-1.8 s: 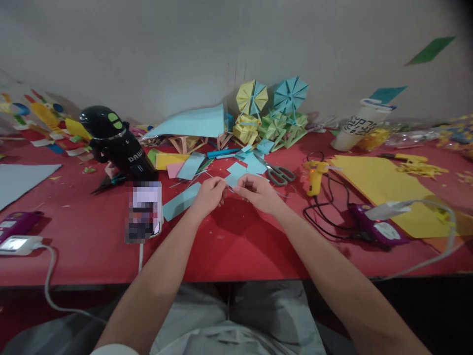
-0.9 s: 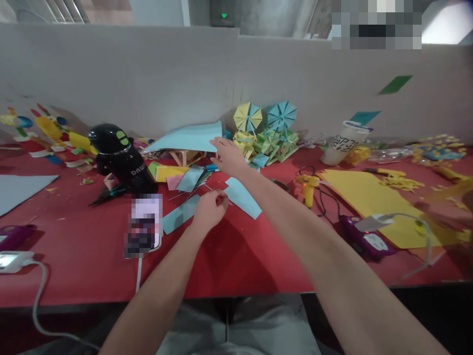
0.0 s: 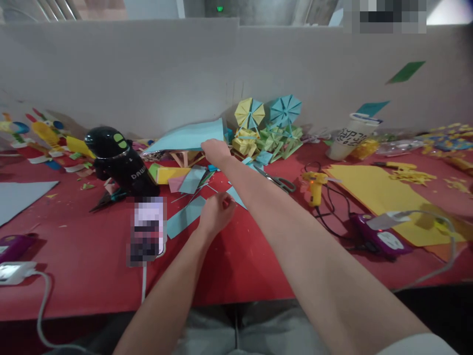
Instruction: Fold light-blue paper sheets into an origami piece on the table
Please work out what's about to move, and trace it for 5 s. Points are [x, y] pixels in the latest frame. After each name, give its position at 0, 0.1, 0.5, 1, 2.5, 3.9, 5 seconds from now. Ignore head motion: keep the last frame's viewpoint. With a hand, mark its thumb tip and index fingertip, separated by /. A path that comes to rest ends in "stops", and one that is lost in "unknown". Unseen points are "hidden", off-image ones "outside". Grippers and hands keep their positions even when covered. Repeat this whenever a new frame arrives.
light-blue paper sheet: [191, 136] [192, 135] [190, 138] [222, 186] [239, 187] [253, 221] [257, 224]
left hand: [231, 202]/[234, 206] [231, 203]/[233, 206] [223, 188]/[218, 180] [213, 184]/[206, 174] [214, 175]/[219, 178] [238, 198]/[231, 190] [228, 186]/[223, 192]
right hand: [208, 149]/[204, 152] [209, 147]/[205, 150] [208, 136]/[208, 137] [212, 228]/[215, 227] [259, 196]/[246, 186] [247, 195]/[248, 187] [251, 193]/[254, 179]

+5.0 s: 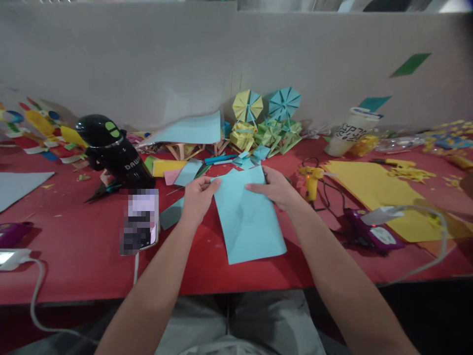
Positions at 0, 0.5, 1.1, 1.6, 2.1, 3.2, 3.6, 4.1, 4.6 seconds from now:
light-blue paper sheet: [248, 215] [250, 213] [250, 211] [246, 217] [244, 214] [238, 208] [237, 204] [235, 198] [229, 188]
left hand: [222, 179]/[218, 185] [222, 178]/[220, 184] [223, 176]/[221, 183] [221, 177]/[218, 181] [221, 178]/[218, 181] [215, 176]/[213, 180] [211, 175]/[209, 177] [204, 172]/[202, 175] unknown
right hand: [245, 186]/[249, 173] [247, 183]/[251, 169] [249, 182]/[251, 169] [254, 171]/[258, 177] [257, 170]/[261, 175] [250, 175]/[258, 186] [249, 181]/[258, 187] [246, 184]/[260, 191] [248, 186]/[255, 190]

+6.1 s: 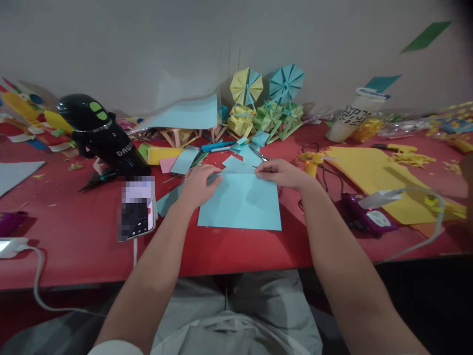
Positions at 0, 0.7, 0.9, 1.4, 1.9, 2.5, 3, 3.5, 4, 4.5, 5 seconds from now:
light-blue paper sheet: [240, 201] [232, 197] [234, 196] [238, 202] [237, 208] [227, 195] [229, 193] [231, 194] [248, 181] [242, 170] [242, 171]
left hand: [221, 177]/[223, 174] [211, 175]/[216, 177] [212, 175]/[216, 179] [218, 180]/[222, 184] [226, 181]/[230, 182] [209, 172]/[212, 175] [212, 173]/[216, 171] [214, 172]/[216, 173] [204, 173]/[204, 174] [198, 149]/[208, 159] [208, 155]/[210, 164]
right hand: [255, 177]/[255, 179] [267, 169]/[267, 172] [263, 155]/[259, 156] [253, 177]/[253, 178] [236, 181]/[230, 184] [263, 172]/[261, 174] [244, 167]/[242, 168] [243, 165]/[237, 164] [267, 152]/[262, 151] [269, 148]/[268, 147] [264, 155]/[267, 152]

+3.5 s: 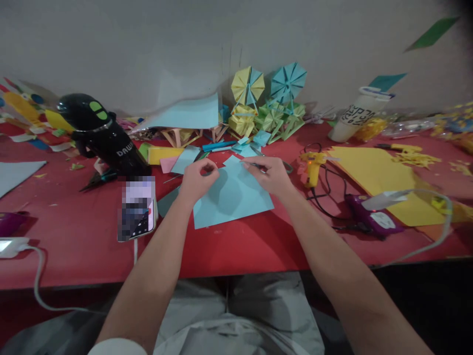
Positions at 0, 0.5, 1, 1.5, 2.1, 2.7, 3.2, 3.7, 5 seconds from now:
light-blue paper sheet: [232, 194] [249, 181] [243, 170] [244, 171] [236, 160] [218, 169] [239, 193] [236, 196] [234, 201]
left hand: [215, 172]/[217, 173] [205, 173]/[205, 174] [199, 149]/[209, 159] [209, 155]/[211, 164] [220, 162]/[220, 165] [200, 148]/[212, 159] [227, 173]/[225, 168] [203, 178]/[199, 161] [222, 184]/[224, 172]
right hand: [245, 165]/[239, 164] [269, 152]/[264, 150] [270, 148]/[269, 146] [266, 155]/[269, 152] [269, 154]/[274, 152] [242, 163]/[228, 186] [264, 148]/[245, 157] [259, 171]/[258, 168] [258, 172]/[268, 175]

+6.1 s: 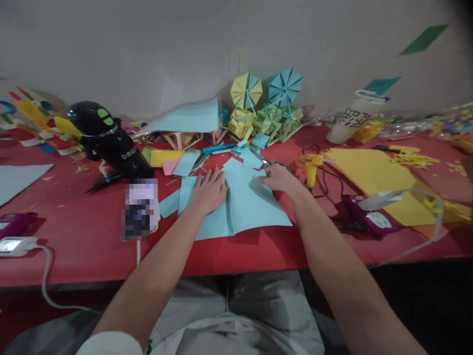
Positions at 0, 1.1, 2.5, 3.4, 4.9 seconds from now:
light-blue paper sheet: [234, 202] [233, 202] [228, 196] [231, 191] [244, 182]
left hand: [223, 186]/[224, 173] [223, 184]/[221, 171] [219, 182]/[220, 170] [215, 182]/[214, 173] [214, 181]/[212, 171]
right hand: [258, 179]/[268, 181] [258, 176]/[279, 179] [254, 182]/[268, 184] [252, 176]/[270, 178] [255, 189]/[276, 193]

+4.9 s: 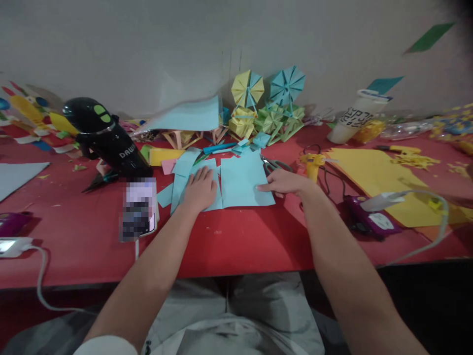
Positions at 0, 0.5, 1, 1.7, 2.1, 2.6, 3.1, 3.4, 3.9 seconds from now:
light-blue paper sheet: [245, 181] [246, 181] [247, 159] [234, 182] [223, 189] [225, 168] [230, 178] [227, 180] [230, 186]
light-blue paper half sheet: [197, 190] [197, 191] [198, 192] [202, 200] stops
left hand: [214, 181]/[212, 170] [214, 181]/[213, 171] [214, 184]/[214, 174] [221, 170]/[224, 169] [217, 171]/[217, 171] [207, 156]/[214, 165] [223, 172]/[216, 165] [217, 168]/[212, 164] [224, 173]/[216, 168]
right hand: [256, 189]/[277, 194] [259, 197]/[279, 201] [259, 173]/[261, 174] [245, 174]/[240, 168] [230, 219]/[217, 177] [235, 172]/[232, 176] [235, 169]/[243, 174] [233, 175]/[239, 175] [230, 175]/[234, 172]

